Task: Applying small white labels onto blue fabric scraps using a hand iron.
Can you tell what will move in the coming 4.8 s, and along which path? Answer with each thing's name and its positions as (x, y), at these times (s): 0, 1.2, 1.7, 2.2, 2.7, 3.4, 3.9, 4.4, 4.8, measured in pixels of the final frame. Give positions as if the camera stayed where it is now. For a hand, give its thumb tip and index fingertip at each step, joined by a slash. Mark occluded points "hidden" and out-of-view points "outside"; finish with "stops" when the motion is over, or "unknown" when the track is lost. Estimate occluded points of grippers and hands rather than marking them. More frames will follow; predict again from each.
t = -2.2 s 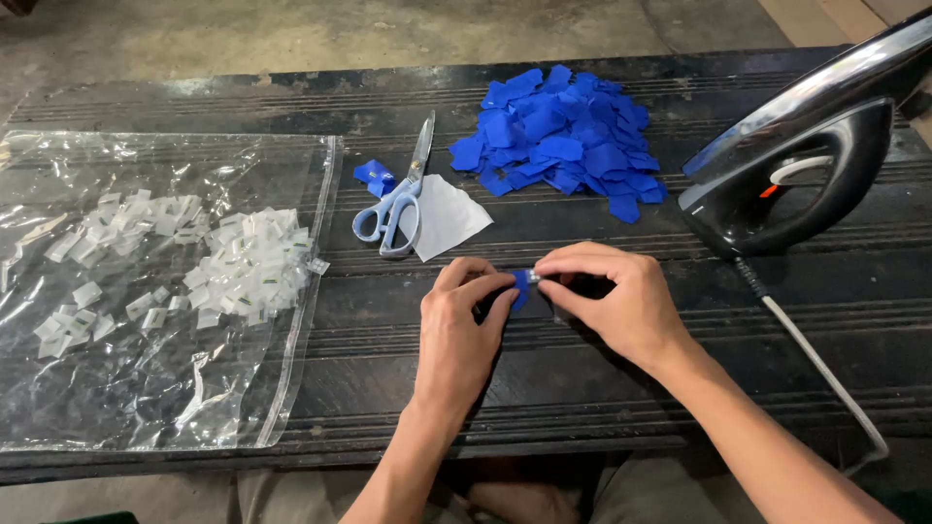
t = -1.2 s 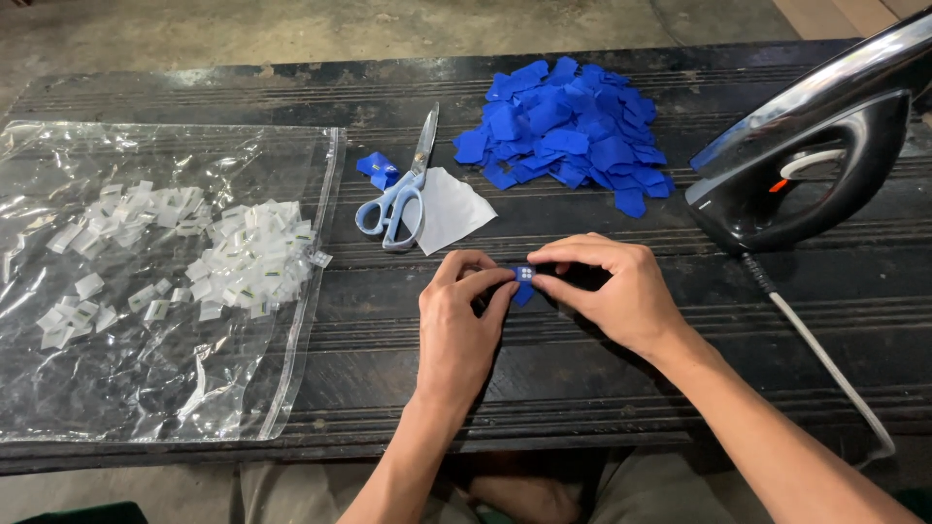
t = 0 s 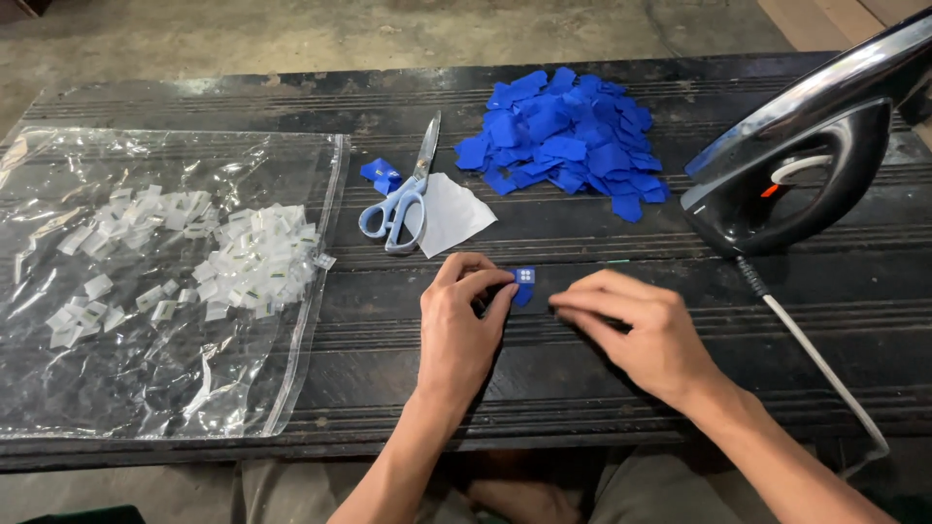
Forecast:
white paper sheet: (453, 215) (453, 215) (453, 215) (453, 215) (453, 215) (463, 203) (535, 237) (546, 267) (542, 272)
clear film square: hidden (555, 357) (535, 349) (544, 350) stops
right hand: (560, 312)/(546, 304) (546, 344)/(540, 339) (541, 364)/(534, 356) (542, 360)/(538, 355) (533, 271)/(525, 256) (504, 222)/(499, 220) (584, 262)/(573, 254) (587, 306)/(578, 299) (586, 308)/(576, 305)

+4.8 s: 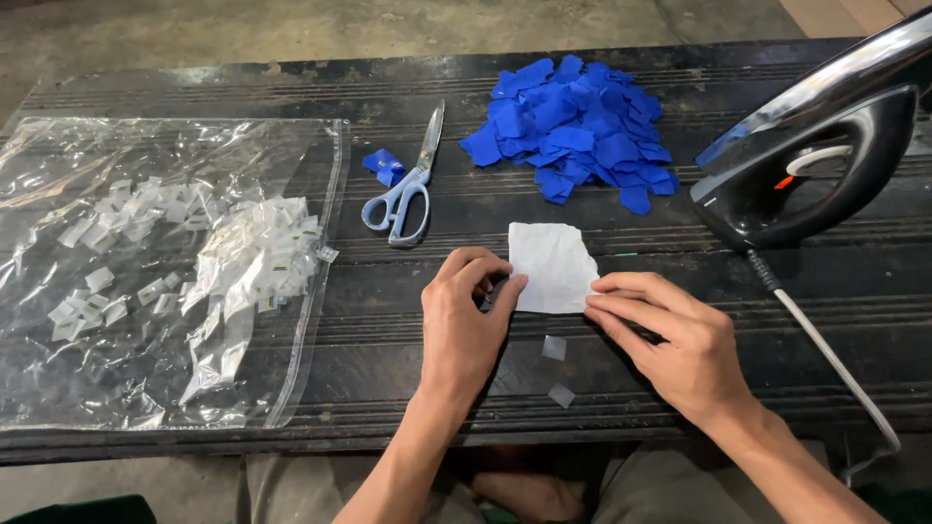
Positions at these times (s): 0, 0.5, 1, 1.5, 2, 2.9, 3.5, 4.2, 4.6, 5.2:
black clothes iron: (814, 148) (814, 148) (814, 148) (814, 148) (814, 148) (821, 123) (681, 248) (679, 263) stops
white paper sheet: (550, 268) (544, 274) (534, 278) (534, 276) (552, 277) (551, 279) stops
right hand: (595, 304)/(584, 301) (591, 314)/(580, 310) (562, 292)/(555, 279) (554, 297)/(553, 287) (646, 232)/(652, 212) (848, 148)/(841, 162) (627, 177)/(680, 190) (601, 230)/(651, 212) (597, 230)/(645, 211) (598, 230)/(643, 218)

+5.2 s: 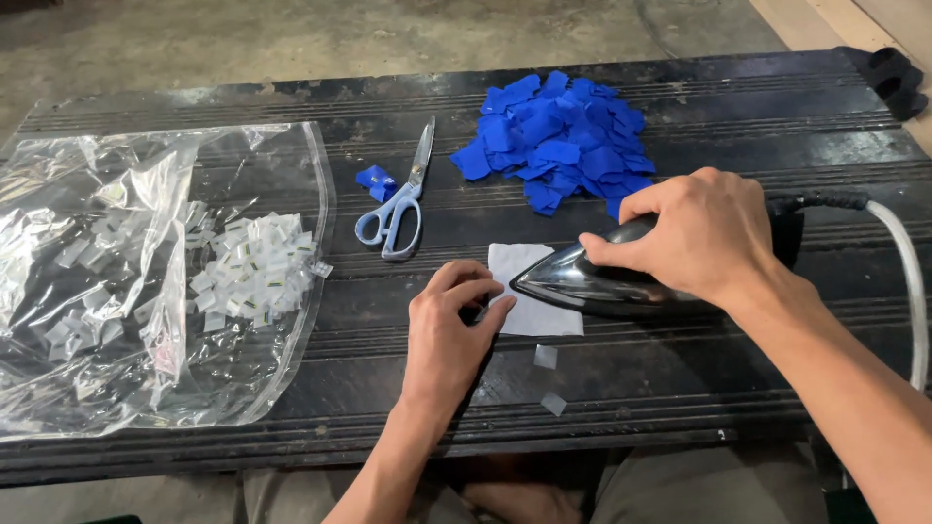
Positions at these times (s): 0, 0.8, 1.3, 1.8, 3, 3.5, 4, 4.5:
black clothes iron: (658, 268) (693, 172) (770, 151) (775, 157) stops
right hand: (584, 241)/(628, 229) (747, 95)/(752, 159) (889, 123)/(826, 189) (897, 178)/(815, 205) (555, 211)/(591, 180) (564, 205)/(569, 197) (581, 215)/(567, 209) (533, 270)/(531, 247)

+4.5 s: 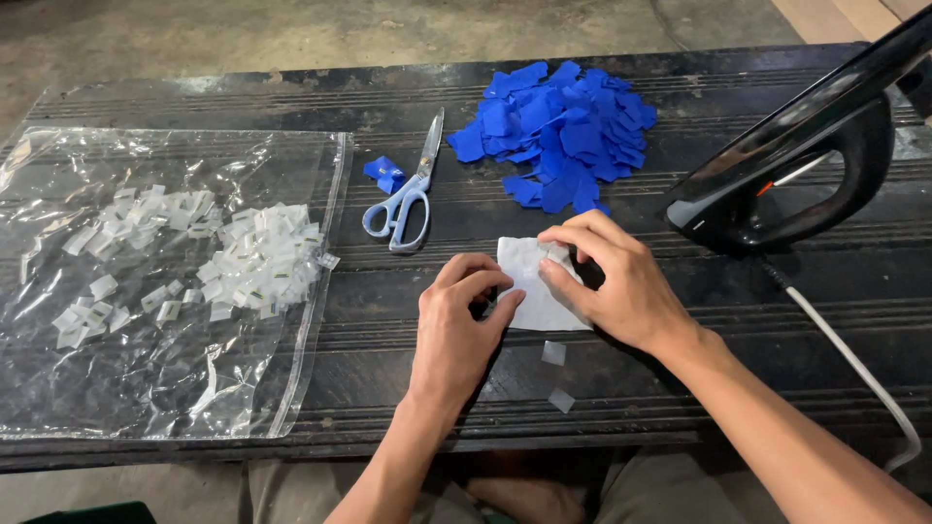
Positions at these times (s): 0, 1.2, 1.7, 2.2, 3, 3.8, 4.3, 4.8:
white paper sheet: (539, 284) (539, 269) (532, 247) (528, 248) (495, 239) (469, 222) stops
left hand: (524, 294)/(510, 286) (543, 313)/(537, 313) (513, 275)/(510, 272) (506, 268)/(505, 266) (496, 285)/(498, 282) (502, 270)/(468, 241) (541, 312)/(534, 272) (524, 268)/(512, 250)
right hand: (544, 265)/(542, 241) (588, 240)/(575, 238) (555, 289)/(554, 290) (539, 300)/(530, 287) (552, 292)/(545, 288) (545, 281)/(545, 269) (541, 288)/(544, 264) (546, 274)/(543, 261)

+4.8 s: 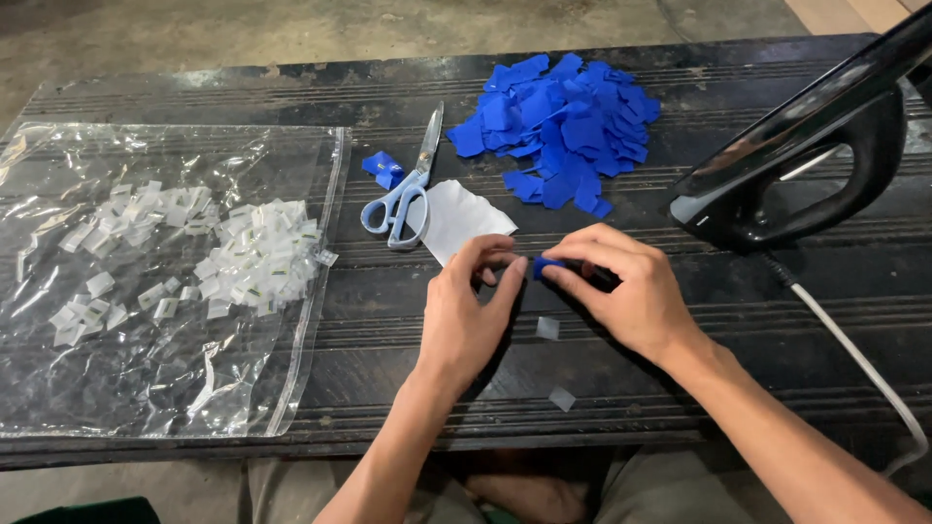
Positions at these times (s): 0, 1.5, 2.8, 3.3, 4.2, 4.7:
blue fabric scrap: (543, 268) (539, 255) (537, 259) (522, 249) (511, 247) (483, 223)
clear label film with white logo: hidden (539, 243) (539, 247) (546, 274) (536, 344) (535, 345)
left hand: (524, 264)/(512, 246) (531, 260)/(518, 234) (526, 264)/(517, 236) (508, 254)/(514, 239) (496, 251)/(501, 235) (471, 234)/(466, 218)
right hand: (546, 270)/(543, 257) (543, 253)/(541, 252) (550, 246)/(547, 241) (543, 270)/(550, 263) (537, 350)/(529, 327) (542, 302)/(535, 299)

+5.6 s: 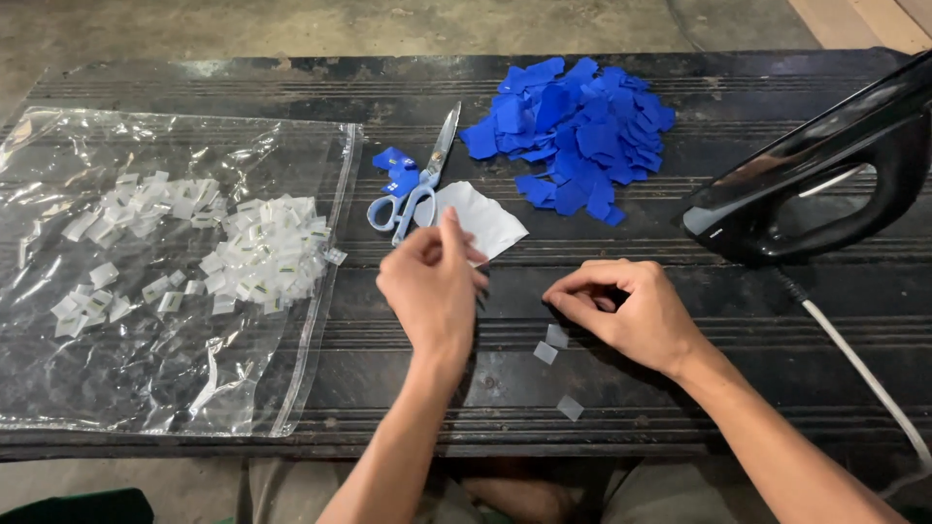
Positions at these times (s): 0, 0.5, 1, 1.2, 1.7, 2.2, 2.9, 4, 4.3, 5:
blue fabric scrap: hidden hidden hidden (603, 211) (594, 217) (594, 220) (557, 260) (550, 290) (550, 291) (547, 298)
left hand: (451, 211)/(475, 241) (373, 257)/(374, 237) (365, 274)/(352, 238) (372, 272)/(360, 241) (376, 256)/(377, 243) (462, 269)/(482, 245) (506, 270)/(516, 242) (508, 272)/(517, 240) stops
right hand: (554, 303)/(547, 298) (554, 301)/(546, 303) (583, 249)/(574, 230) (603, 231)/(617, 205) (597, 230)/(602, 220) (588, 229)/(598, 215) (555, 271)/(556, 260) (546, 297)/(554, 277) (547, 297)/(552, 278) (548, 296)/(548, 283)

